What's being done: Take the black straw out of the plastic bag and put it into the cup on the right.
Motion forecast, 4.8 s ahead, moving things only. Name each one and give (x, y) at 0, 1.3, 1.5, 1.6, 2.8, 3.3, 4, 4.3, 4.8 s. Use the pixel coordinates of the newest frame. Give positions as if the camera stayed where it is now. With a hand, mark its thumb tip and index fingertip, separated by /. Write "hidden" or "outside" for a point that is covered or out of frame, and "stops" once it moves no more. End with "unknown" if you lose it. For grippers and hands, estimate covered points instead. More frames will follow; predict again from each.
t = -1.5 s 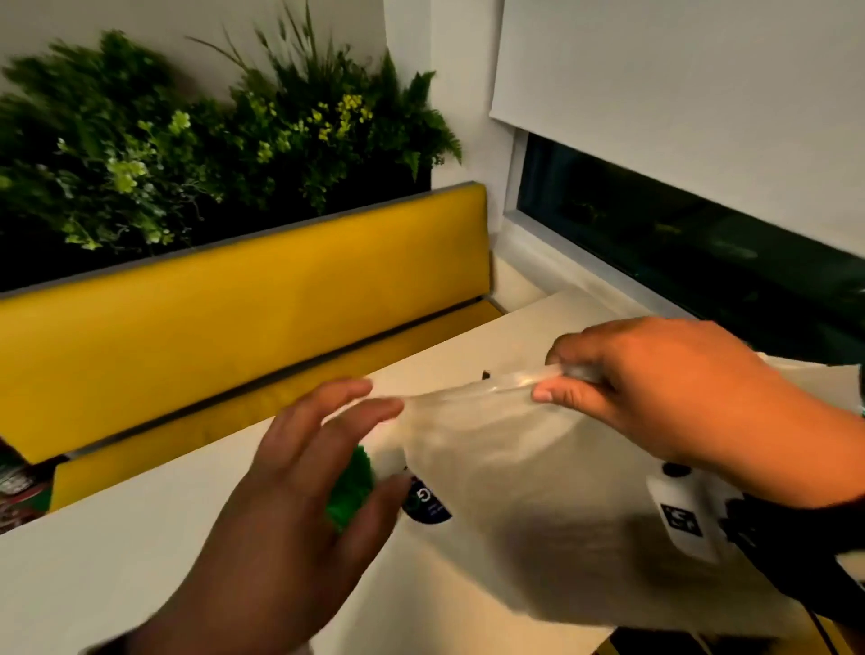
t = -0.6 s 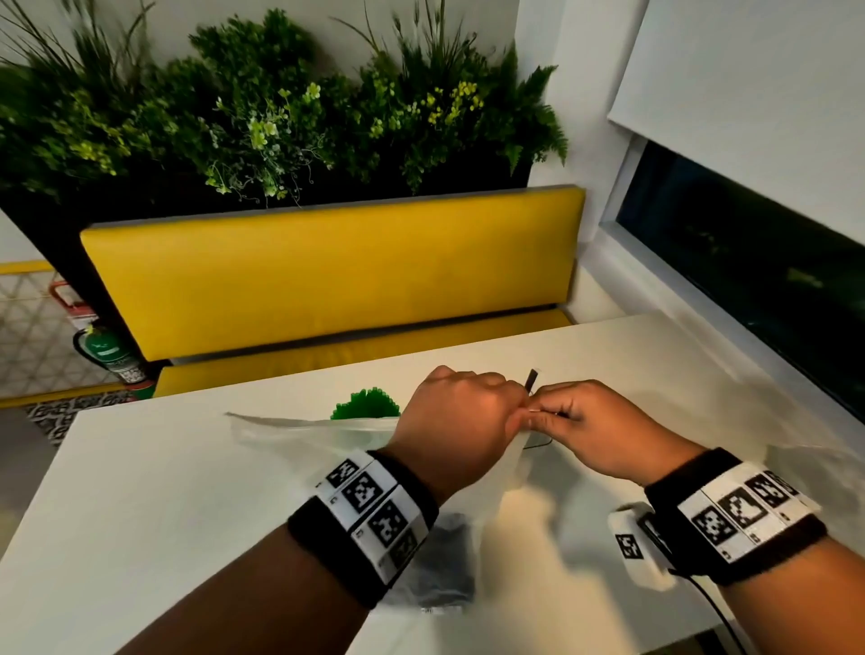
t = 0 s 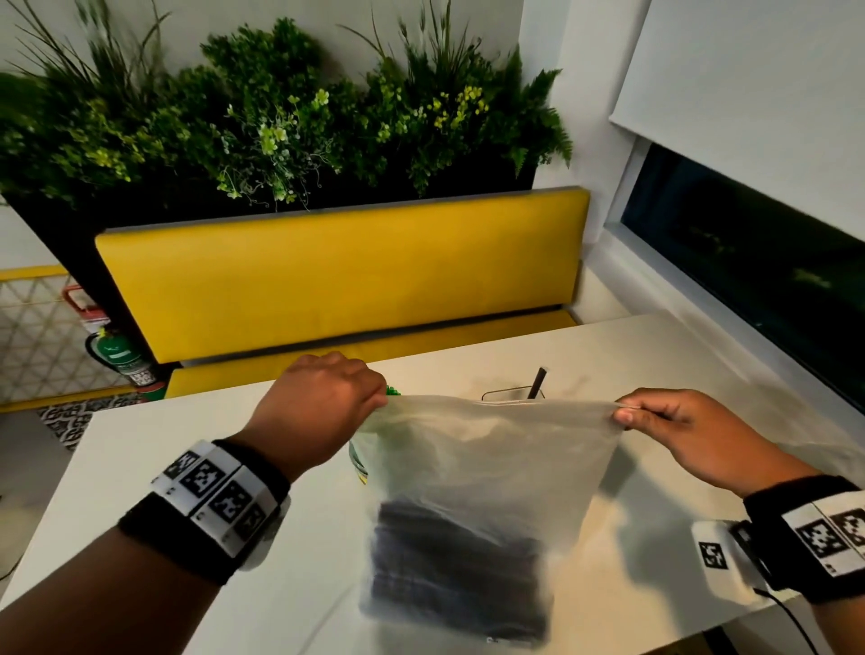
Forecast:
frosted plastic bag: (473, 500) (492, 511) (490, 503) (493, 495) (493, 500) (494, 494) (475, 531) (478, 549) (479, 564)
left hand: (384, 394)/(373, 403) (385, 419)/(382, 424) (467, 458)/(464, 428) (477, 451)/(467, 446) (458, 440)/(465, 431) (456, 469)/(472, 466) (451, 492)/(453, 481) (477, 544)/(491, 518) (474, 571)/(474, 501)
right hand: (619, 416)/(607, 429) (523, 424)/(529, 431) (512, 407)/(515, 422) (520, 390)/(524, 407) (516, 451)/(516, 459) (527, 448)/(506, 445) (505, 482)/(498, 480) (488, 502)/(497, 507) (490, 545)/(478, 503)

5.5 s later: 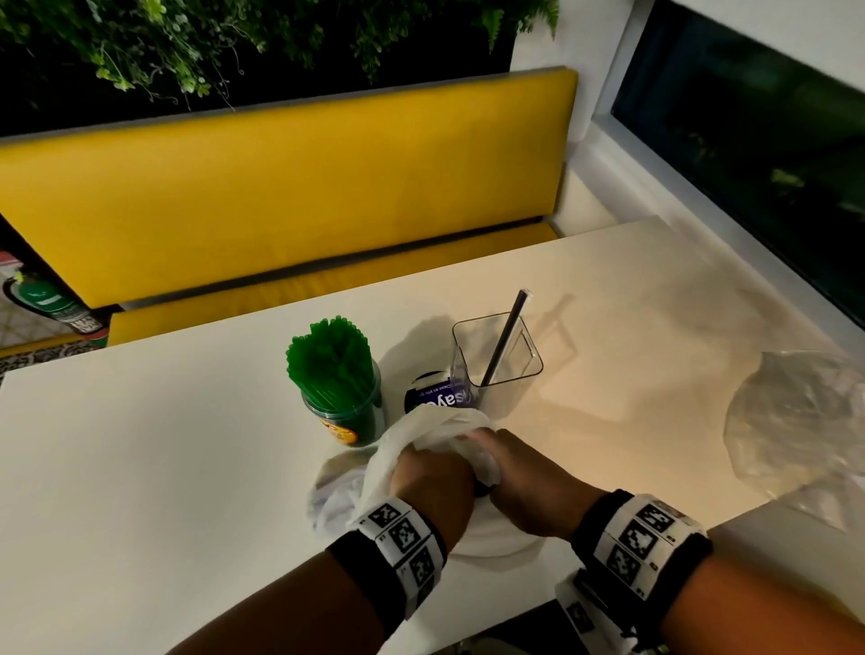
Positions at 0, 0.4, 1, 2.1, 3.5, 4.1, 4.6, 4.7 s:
frosted plastic bag: (453, 486) (475, 499) (480, 522) (486, 497) (502, 524) (491, 530) (499, 510) (492, 510)
bunch of wrapped black straws: (469, 466) (476, 460) (459, 218) (498, 339) (498, 339) hidden hidden hidden
bunch of wrapped black straws: hidden hidden hidden hidden (541, 435) (489, 336) (486, 344) (486, 344)
left hand: (459, 480)/(450, 470) (461, 475)/(475, 454) (513, 190)/(503, 166) (498, 494)/(497, 459) (562, 478)/(573, 459) (521, 338)/(477, 283) (501, 472)/(514, 474) (486, 473)/(493, 460)
right hand: (492, 485)/(452, 442) (503, 473)/(476, 429) (541, 476)/(506, 456) (520, 468)/(489, 437) (543, 451)/(526, 462) (549, 461)/(519, 459) (516, 461)/(502, 440) (508, 467)/(490, 441)

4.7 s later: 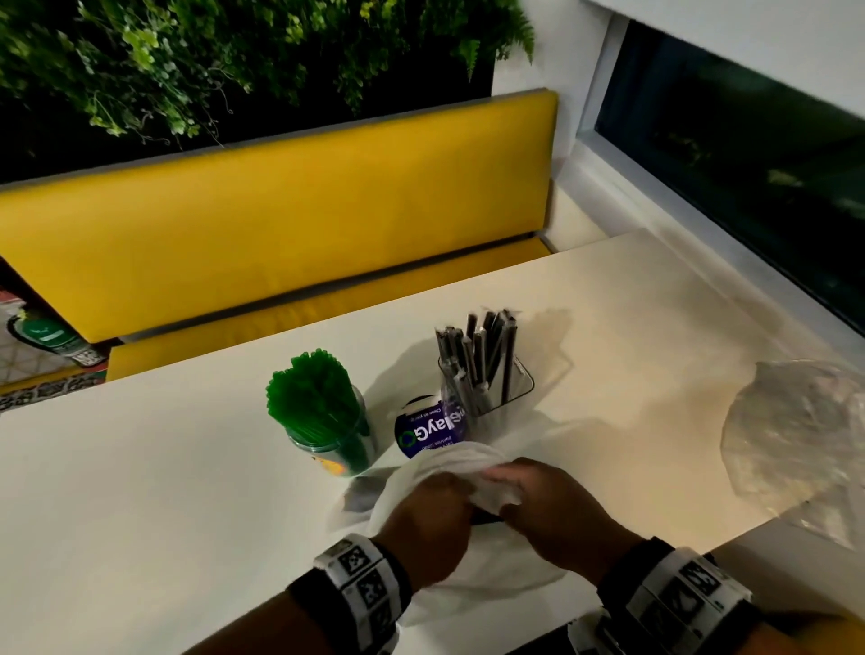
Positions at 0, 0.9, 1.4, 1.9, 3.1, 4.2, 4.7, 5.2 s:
frosted plastic bag: (480, 540) (484, 545) (479, 559) (468, 539) (468, 539) (468, 539) (468, 560) (477, 585)
bunch of wrapped black straws: hidden (493, 517) (495, 500) (456, 323) (483, 370) hidden hidden hidden
left hand: (472, 503)/(480, 488) (503, 519)/(496, 501) (504, 532)/(502, 526) (467, 275)/(463, 266) (502, 348)/(515, 311) (549, 360)/(522, 341) (496, 539)/(469, 535) (498, 553)/(481, 530)
right hand: (493, 496)/(475, 469) (502, 503)/(492, 489) (544, 458)/(526, 441) (549, 457)/(511, 400) (530, 465)/(508, 393) (530, 463)/(512, 406) (507, 522)/(489, 551) (522, 527)/(493, 514)

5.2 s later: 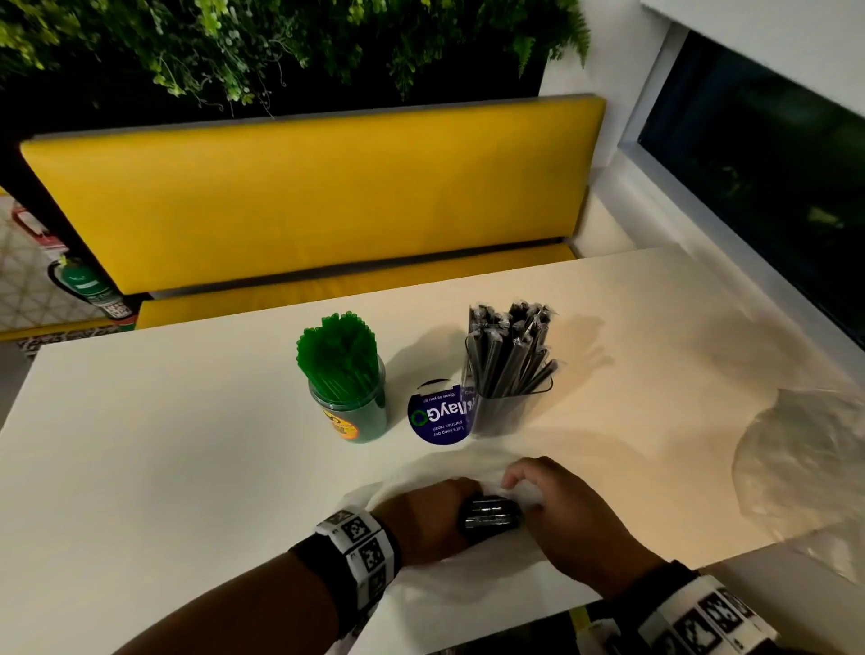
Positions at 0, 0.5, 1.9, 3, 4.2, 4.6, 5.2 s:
frosted plastic bag: (480, 554) (474, 557) (468, 513) (487, 543) (499, 521) (471, 505) (489, 538)
bunch of wrapped black straws: (489, 515) (500, 468) (518, 349) hidden hidden hidden hidden
bunch of wrapped black straws: hidden hidden (468, 485) (495, 517) (501, 486) (377, 259) (498, 292)
left hand: (501, 530)/(485, 508) (505, 507)/(515, 494) (558, 375)/(556, 336) (497, 532)/(491, 518) (503, 507)/(498, 508) (479, 286)/(468, 257) (529, 282)/(517, 275)
right hand: (528, 508)/(501, 491) (528, 483)/(531, 468) (527, 446)/(529, 388) (512, 491)/(498, 451) (534, 494)/(532, 492) (540, 521)/(546, 520) (530, 403)/(527, 400)

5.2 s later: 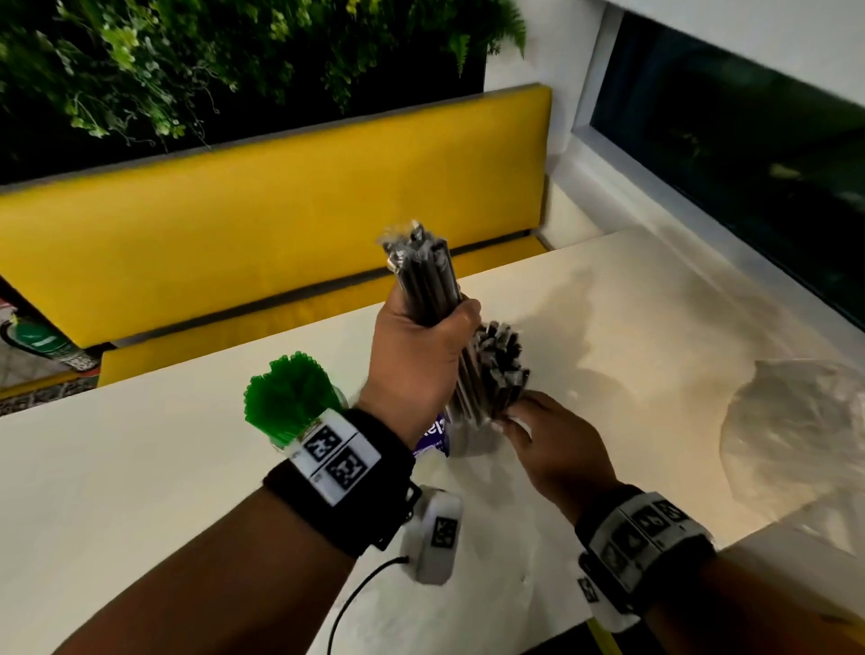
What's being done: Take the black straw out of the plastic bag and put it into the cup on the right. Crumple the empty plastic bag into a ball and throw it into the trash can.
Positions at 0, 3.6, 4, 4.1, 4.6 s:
frosted plastic bag: (473, 574) hidden hidden (619, 569) (652, 436)
wrinkled clear plastic bag: (795, 440) hidden hidden (651, 593) hidden

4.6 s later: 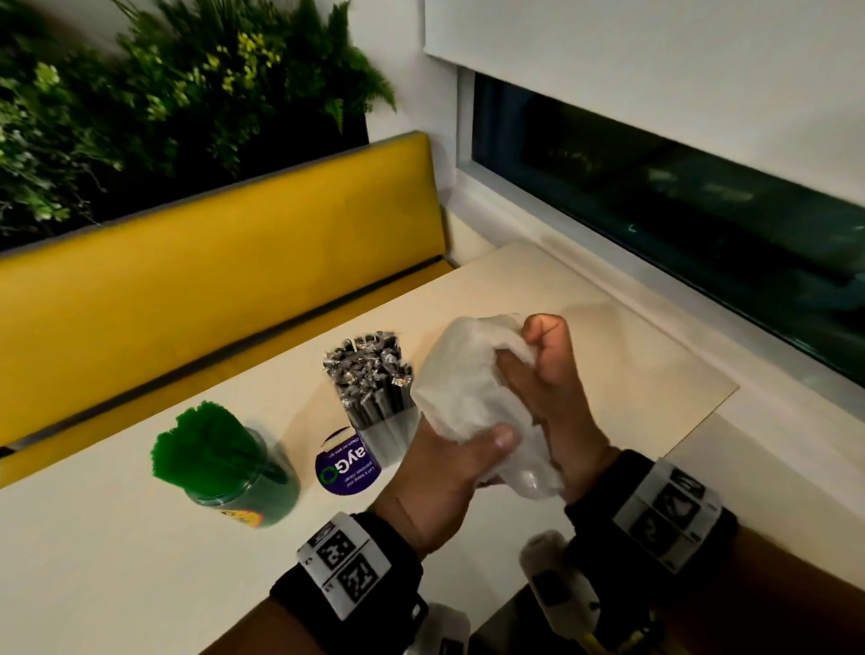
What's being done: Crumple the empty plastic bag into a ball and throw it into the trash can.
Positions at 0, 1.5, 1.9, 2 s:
left hand: (519, 429)/(504, 383) (494, 399)/(494, 387) unknown
right hand: (497, 344)/(518, 338) (485, 420)/(506, 365) unknown

